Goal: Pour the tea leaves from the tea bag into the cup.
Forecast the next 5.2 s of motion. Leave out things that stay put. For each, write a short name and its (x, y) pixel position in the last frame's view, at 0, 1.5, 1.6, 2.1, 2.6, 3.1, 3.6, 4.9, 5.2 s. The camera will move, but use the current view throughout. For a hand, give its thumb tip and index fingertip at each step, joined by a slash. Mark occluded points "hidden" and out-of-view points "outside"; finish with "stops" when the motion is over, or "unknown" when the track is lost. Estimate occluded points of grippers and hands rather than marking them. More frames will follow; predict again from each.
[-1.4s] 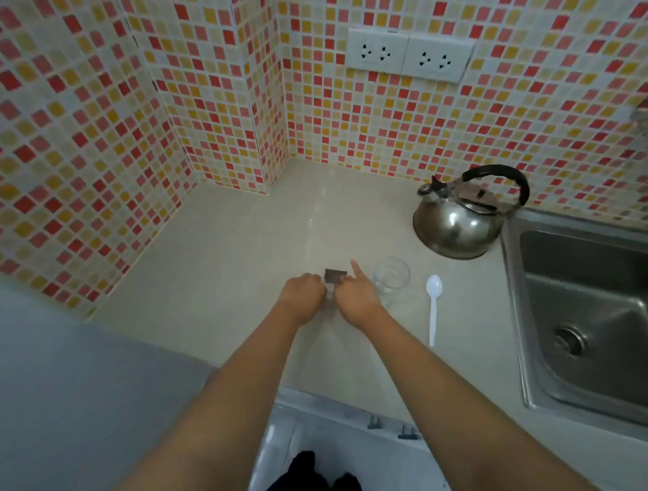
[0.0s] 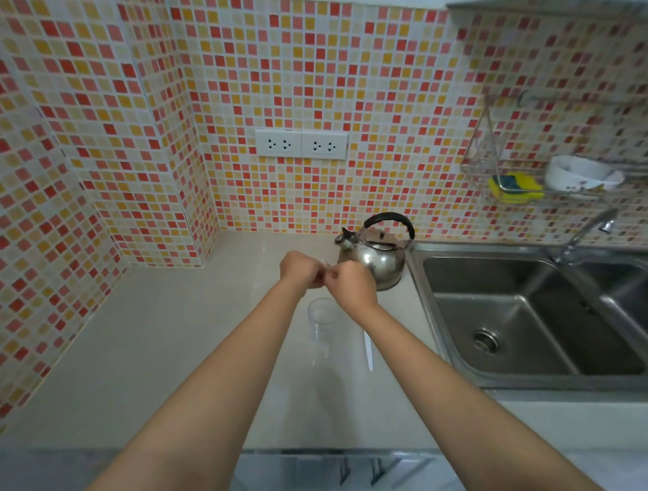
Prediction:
small clear plastic tea bag: (328, 269) (339, 290) (339, 290) (340, 286) (337, 280) (336, 276) (313, 275) (316, 291) (319, 298)
white plastic spoon: (368, 344) (368, 344) (368, 344) (368, 344) (368, 344) (368, 344) (368, 344) (353, 293) (353, 297)
left hand: (326, 274)/(323, 274) (337, 286)/(333, 288) (338, 285)/(337, 283) (331, 285)/(329, 276) (349, 296)/(347, 265) (345, 285)/(344, 256) (327, 278)/(323, 256) (324, 301)/(326, 277) (324, 308)/(330, 285)
right hand: (329, 272)/(334, 288) (348, 281)/(348, 293) (344, 282)/(344, 294) (339, 288)/(341, 302) (351, 274)/(350, 284) (340, 270)/(345, 277) (366, 301)/(372, 307) (361, 293)/(356, 286) (362, 296)/(355, 290)

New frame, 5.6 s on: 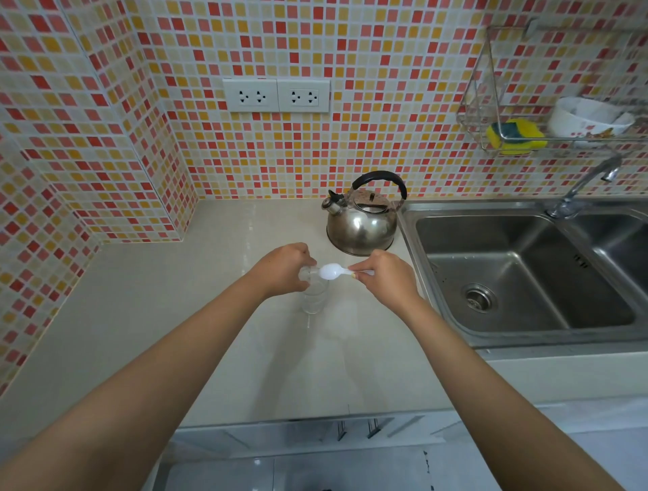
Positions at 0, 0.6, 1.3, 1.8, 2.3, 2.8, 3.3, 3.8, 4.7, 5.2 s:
small clear plastic tea bag: (307, 272) (317, 281) hidden hidden (311, 280) (308, 271) (314, 255) (316, 272) (312, 259) (255, 279)
white plastic spoon: (344, 271) (346, 276) (339, 279) (343, 277) (368, 305) (364, 313) stops
left hand: (309, 282)/(315, 262) (304, 270)/(308, 272) (309, 269)/(309, 269) (301, 267)/(304, 269) (300, 270)/(302, 270) (310, 274)/(310, 257) (315, 247)/(308, 234) (310, 259)/(310, 260) (302, 267)/(300, 267) (241, 279)/(240, 270)
right hand: (356, 269)/(347, 263) (356, 275)/(347, 271) (354, 276)/(343, 273) (359, 279)/(357, 287) (366, 309)/(369, 313) (368, 286)/(375, 291) (332, 252)/(328, 250) (322, 258)/(320, 258) (330, 248)/(327, 250) (275, 279)/(274, 286)

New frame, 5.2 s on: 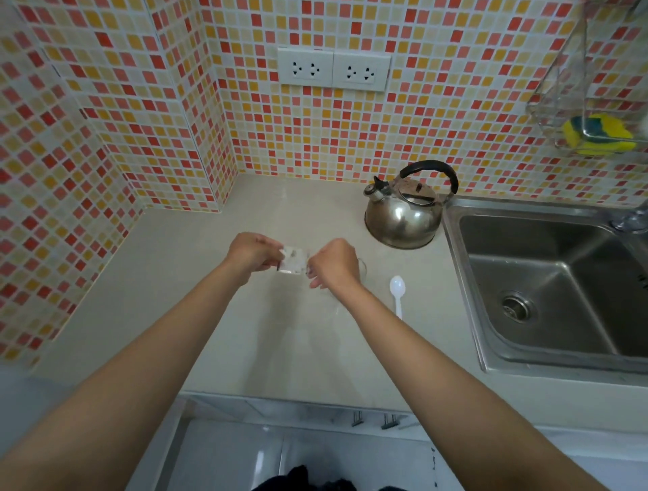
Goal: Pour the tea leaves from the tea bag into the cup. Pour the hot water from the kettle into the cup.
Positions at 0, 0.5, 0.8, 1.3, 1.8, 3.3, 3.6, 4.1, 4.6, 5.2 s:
small clear plastic tea bag: (294, 261) (285, 288) (284, 288) (284, 288) (293, 294) stops
steel kettle with black handle: (404, 214) (404, 214) (404, 214) (404, 214) (404, 214) (425, 207) (431, 235) (428, 276) (425, 283) (425, 286)
left hand: (280, 260)/(280, 250) (274, 289)/(277, 280) (272, 287)/(277, 281) (279, 274)/(277, 272) (355, 192)/(350, 186) (389, 168)/(387, 162) (382, 194)/(381, 182) (372, 232)/(371, 221) (367, 243)/(366, 230) (361, 246)/(360, 235)
right hand: (314, 263)/(311, 270) (302, 290)/(303, 292) (307, 289)/(305, 285) (299, 291)/(300, 284) (413, 211)/(430, 197) (440, 157)/(435, 137) (441, 178)/(433, 157) (419, 219)/(408, 199) (412, 231)/(400, 211) (398, 234)/(389, 217)

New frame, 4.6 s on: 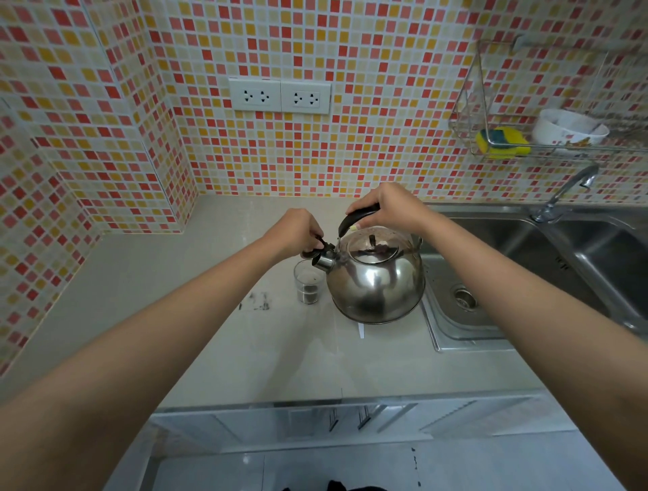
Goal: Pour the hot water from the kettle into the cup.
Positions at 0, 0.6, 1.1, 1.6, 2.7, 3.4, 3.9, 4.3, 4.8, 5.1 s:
steel kettle with black handle: (376, 275) (376, 278) (378, 275) (378, 272) (384, 270) (385, 270) (386, 271) (385, 272) (375, 256) (368, 225)
left hand: (320, 243)/(319, 233) (316, 247)/(315, 238) (315, 245)/(316, 238) (311, 245)/(313, 240) (313, 247)/(317, 241) (313, 247)/(318, 241) (315, 248)/(318, 243) (315, 248)/(316, 245) (320, 221)/(321, 213) (322, 191)/(323, 185)
right hand: (356, 228)/(345, 212) (345, 232)/(336, 219) (343, 230)/(335, 219) (338, 230)/(331, 220) (340, 231)/(333, 221) (340, 231)/(333, 220) (342, 231)/(335, 221) (345, 231)/(337, 222) (372, 203)/(371, 201) (376, 176)/(367, 169)

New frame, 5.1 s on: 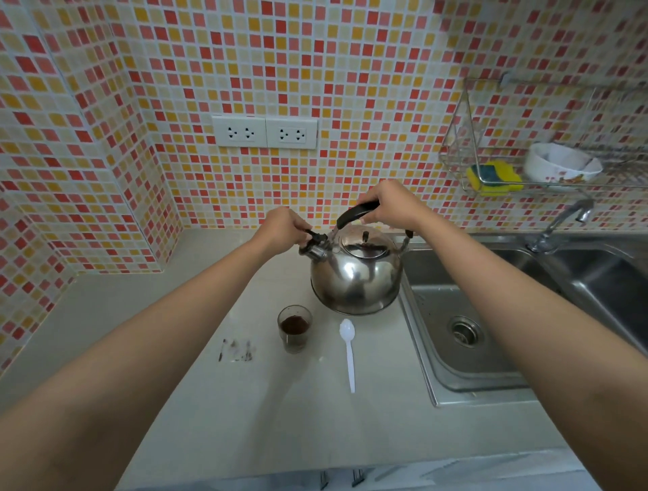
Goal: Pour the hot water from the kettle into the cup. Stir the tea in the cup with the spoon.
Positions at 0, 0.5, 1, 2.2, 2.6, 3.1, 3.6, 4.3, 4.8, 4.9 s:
white plastic spoon: (349, 353) (349, 353) (349, 353) (349, 353) (353, 355) (358, 341) (319, 307) (306, 312) (299, 315) (297, 312)
steel kettle with black handle: (356, 269) (345, 258) (345, 260) (342, 265) stops
left hand: (307, 236)/(307, 228) (307, 232)/(305, 225) (308, 236)/(307, 230) (277, 355)/(273, 314) (291, 350)/(286, 314) (293, 348)/(288, 313) (292, 348)/(289, 314) stops
right hand: (363, 221)/(354, 212) (358, 223)/(346, 215) (359, 228)/(349, 224) (357, 316)/(363, 302) (345, 377)/(353, 375) (368, 356)/(365, 354) (320, 290)/(314, 297) (301, 305)/(300, 319) (295, 307)/(292, 318) (292, 307)/(290, 315)

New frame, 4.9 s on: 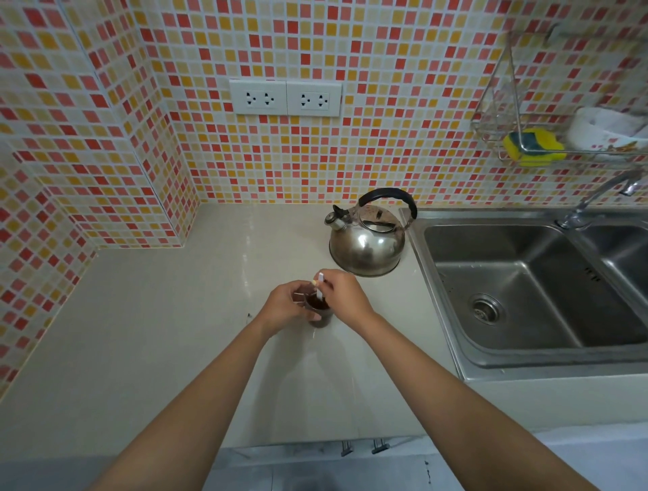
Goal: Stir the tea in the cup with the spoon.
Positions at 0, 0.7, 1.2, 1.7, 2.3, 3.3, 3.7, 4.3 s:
white plastic spoon: (320, 288) (324, 286) (336, 282) (329, 287) (323, 289) (328, 292) (329, 282) (332, 287)
right hand: (320, 281)/(318, 289) (324, 280)/(322, 290) (344, 271)/(335, 275) (330, 279)/(330, 290) (323, 285)/(323, 295) (329, 285)/(329, 297) (333, 272)/(329, 278) (331, 281)/(334, 295)

